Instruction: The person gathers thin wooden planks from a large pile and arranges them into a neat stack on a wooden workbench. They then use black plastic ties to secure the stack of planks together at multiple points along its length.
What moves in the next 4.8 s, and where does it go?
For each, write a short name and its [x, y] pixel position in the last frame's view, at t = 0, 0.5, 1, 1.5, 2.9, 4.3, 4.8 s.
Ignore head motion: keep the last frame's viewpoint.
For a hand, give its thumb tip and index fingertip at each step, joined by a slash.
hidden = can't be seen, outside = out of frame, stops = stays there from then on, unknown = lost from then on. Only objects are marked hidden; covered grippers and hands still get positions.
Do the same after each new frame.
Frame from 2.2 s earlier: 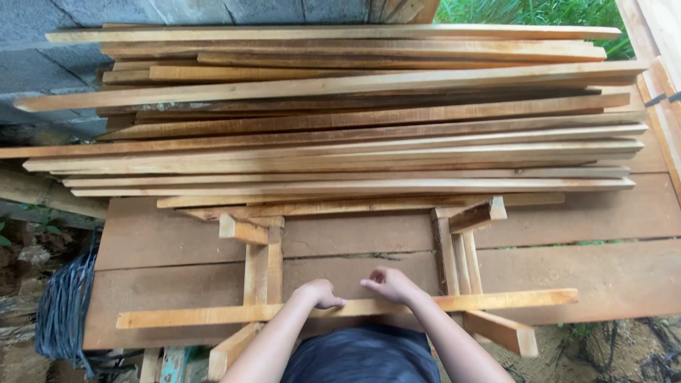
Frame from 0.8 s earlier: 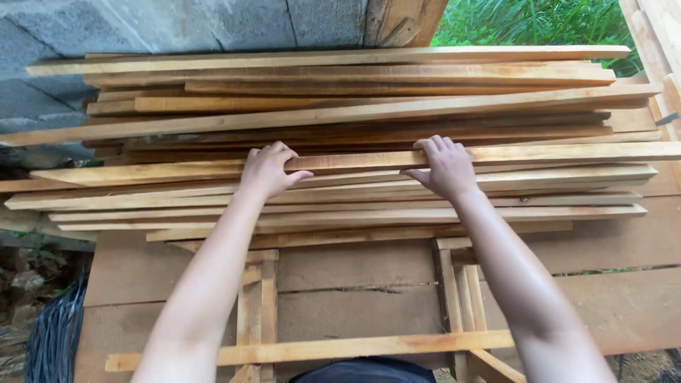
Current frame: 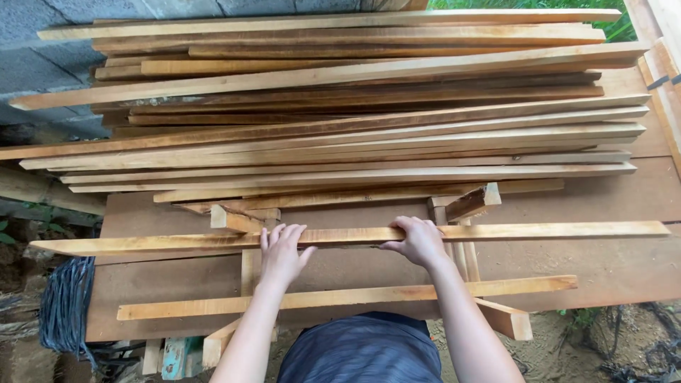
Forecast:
wooden plank with pointed end: [351, 235] [342, 236] [343, 241] [343, 271] [342, 280] stops
left hand: [318, 252]/[304, 224] [306, 249]/[300, 231] [337, 305]/[338, 294] [333, 303]/[334, 297] [331, 305]/[313, 262] [330, 304]/[310, 269] [327, 297]/[312, 273]
right hand: [381, 248]/[394, 226] [365, 242]/[372, 226] [350, 244]/[357, 234] [354, 274]/[362, 259] [352, 294]/[368, 271] [350, 281]/[363, 271] [348, 285]/[363, 274]

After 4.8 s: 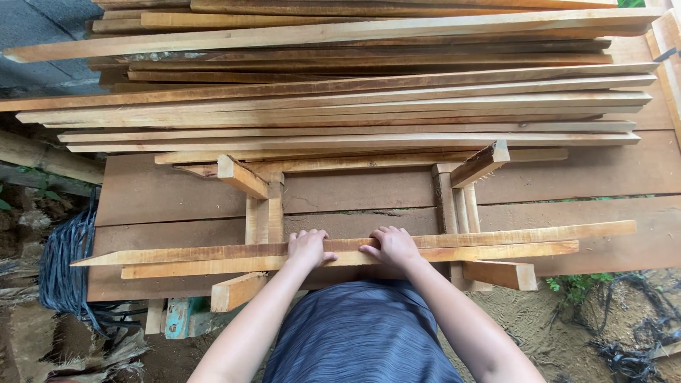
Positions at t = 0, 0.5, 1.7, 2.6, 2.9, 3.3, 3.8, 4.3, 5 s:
wooden plank with pointed end: [354, 245] [361, 245] [359, 241] [368, 237] stops
long orange plank with bark edge: [335, 85] [335, 85] [335, 85] [335, 85] [335, 85] [351, 88] [356, 97] [356, 121] [352, 157]
pale cream wooden plank: [349, 98] [349, 98] [349, 98] [349, 98] [349, 98] [349, 98] [362, 104] [366, 110] [364, 115]
wide pale wooden plank: [349, 111] [349, 111] [349, 111] [349, 111] [349, 111] [349, 111] [357, 121] [366, 132] [366, 131]
left hand: [340, 259]/[324, 237] [340, 258]/[329, 238] [340, 254]/[327, 234] [340, 249]/[332, 232] [361, 131]/[355, 121] [335, 104]/[319, 79] [337, 112]/[320, 95] [330, 141]/[325, 115] [331, 114]/[321, 94]
right hand: [360, 248]/[375, 239] [364, 246]/[379, 238] [357, 249]/[379, 240] [367, 210]/[379, 215] [391, 114]/[405, 96] [394, 89]/[410, 71] [395, 100]/[414, 80] [394, 134]/[408, 118] [409, 111]/[421, 84]

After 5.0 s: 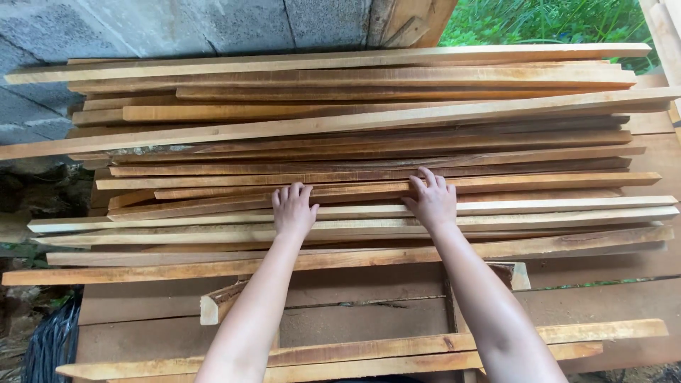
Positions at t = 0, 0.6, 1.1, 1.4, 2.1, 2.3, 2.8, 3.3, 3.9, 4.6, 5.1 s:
orange-brown wooden plank: [367, 191] [365, 233] [363, 361] [355, 319] [355, 315] [356, 323] [352, 341] [356, 337] [359, 337] [356, 339] [360, 332]
left hand: [319, 204]/[308, 182] [326, 239]/[310, 211] [349, 348]/[322, 341] [347, 317]/[326, 301] outside/[347, 351] [340, 375]/[342, 348] stops
right hand: [404, 201]/[416, 172] [389, 229]/[405, 214] [374, 349]/[390, 315] [364, 318]/[379, 301] [361, 309]/[365, 295] [364, 318]/[367, 303] [362, 332]/[366, 316] [357, 338]/[372, 317] [356, 338]/[373, 316] [355, 341]/[362, 321] [356, 334]/[365, 316]

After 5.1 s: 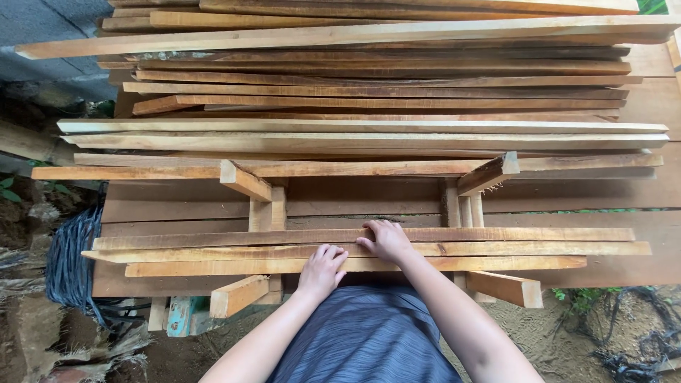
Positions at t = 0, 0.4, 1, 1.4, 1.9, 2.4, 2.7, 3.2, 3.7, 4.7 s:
wooden plank with pointed end: [364, 250] [364, 250] [360, 252] [357, 234] [360, 239] [364, 218] stops
orange-brown wooden plank: [362, 235] [361, 230] [361, 225] [361, 225] [362, 250] [364, 250] [365, 249] [358, 245] [360, 247] [362, 250]
left hand: [344, 274]/[344, 253] [344, 273]/[344, 252] [339, 266]/[323, 241] [333, 245]/[330, 224] [339, 252]/[329, 235] [333, 227]/[330, 209] [336, 253]/[323, 234] [337, 255]/[326, 234] [338, 260]/[327, 238] [340, 265]/[330, 241]
right hand: [358, 240]/[366, 228] [358, 236]/[364, 223] [373, 256]/[384, 241] [381, 244]/[385, 225] [378, 248]/[386, 231] [380, 231]/[385, 213] [381, 245]/[389, 233] [379, 252]/[394, 237] [376, 249]/[386, 238] [364, 251]/[379, 226]

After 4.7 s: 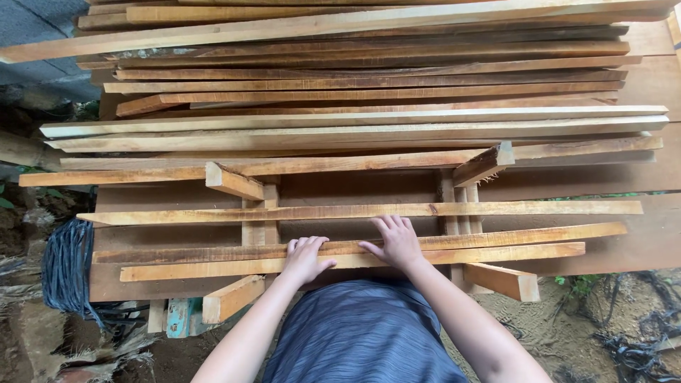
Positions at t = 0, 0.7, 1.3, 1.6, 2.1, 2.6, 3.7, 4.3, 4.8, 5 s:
wooden plank with pointed end: [360, 211] [355, 230] [353, 232] [354, 231] [353, 232] [355, 232] [361, 224] stops
thin brown plank with dark streak: [375, 71] [375, 71] [375, 71] [375, 71] [375, 71] [375, 71] [375, 71] [375, 71] [375, 80] [372, 86]
left hand: [336, 263]/[325, 238] [335, 273]/[331, 250] [335, 272]/[330, 250] [334, 271]/[330, 249] [334, 271]/[330, 249] [334, 271]/[331, 248] [337, 150]/[330, 155] [320, 106]/[304, 69] [315, 108]/[304, 72] [311, 105]/[308, 87]
right hand: [359, 249]/[374, 223] [357, 239]/[365, 220] [353, 237]/[365, 228] [354, 233]/[359, 220] [352, 234]/[360, 223] [338, 250]/[365, 235] [376, 139]/[383, 139] [394, 99]/[408, 62] [399, 101]/[407, 73] [403, 96]/[408, 76]

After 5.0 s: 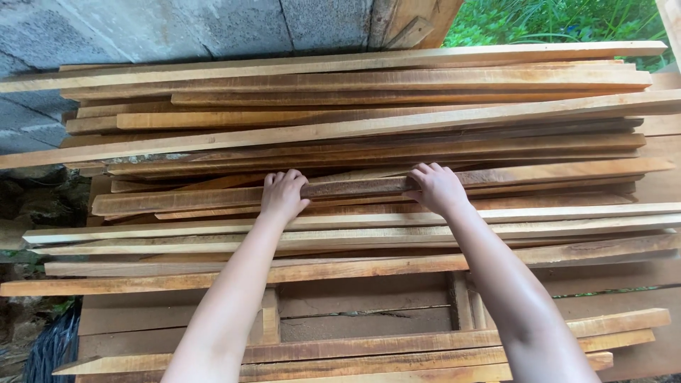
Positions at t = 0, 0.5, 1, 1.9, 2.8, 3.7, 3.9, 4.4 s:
thin brown plank with dark streak: [372, 186] [370, 204] [380, 212] [389, 220] stops
thin yellowish wooden plank: [365, 178] [363, 180] [376, 195] [370, 229] stops
reddish-tan wooden plank: [385, 192] [385, 192] [385, 192] [385, 192] [378, 190] [370, 358] outside [355, 330]
left hand: [307, 202]/[304, 182] [311, 195]/[300, 178] [315, 202]/[302, 185] [323, 250]/[302, 232] [321, 209]/[309, 187] [318, 299]/[308, 266] [323, 363]/[307, 327] [320, 314]/[312, 294]
right hand: [406, 195]/[411, 172] [401, 189]/[416, 163] [400, 203]/[420, 190] [390, 241]/[410, 207] [400, 197]/[412, 180] [407, 301]/[427, 274] [398, 361]/[411, 328] [373, 311]/[382, 291]

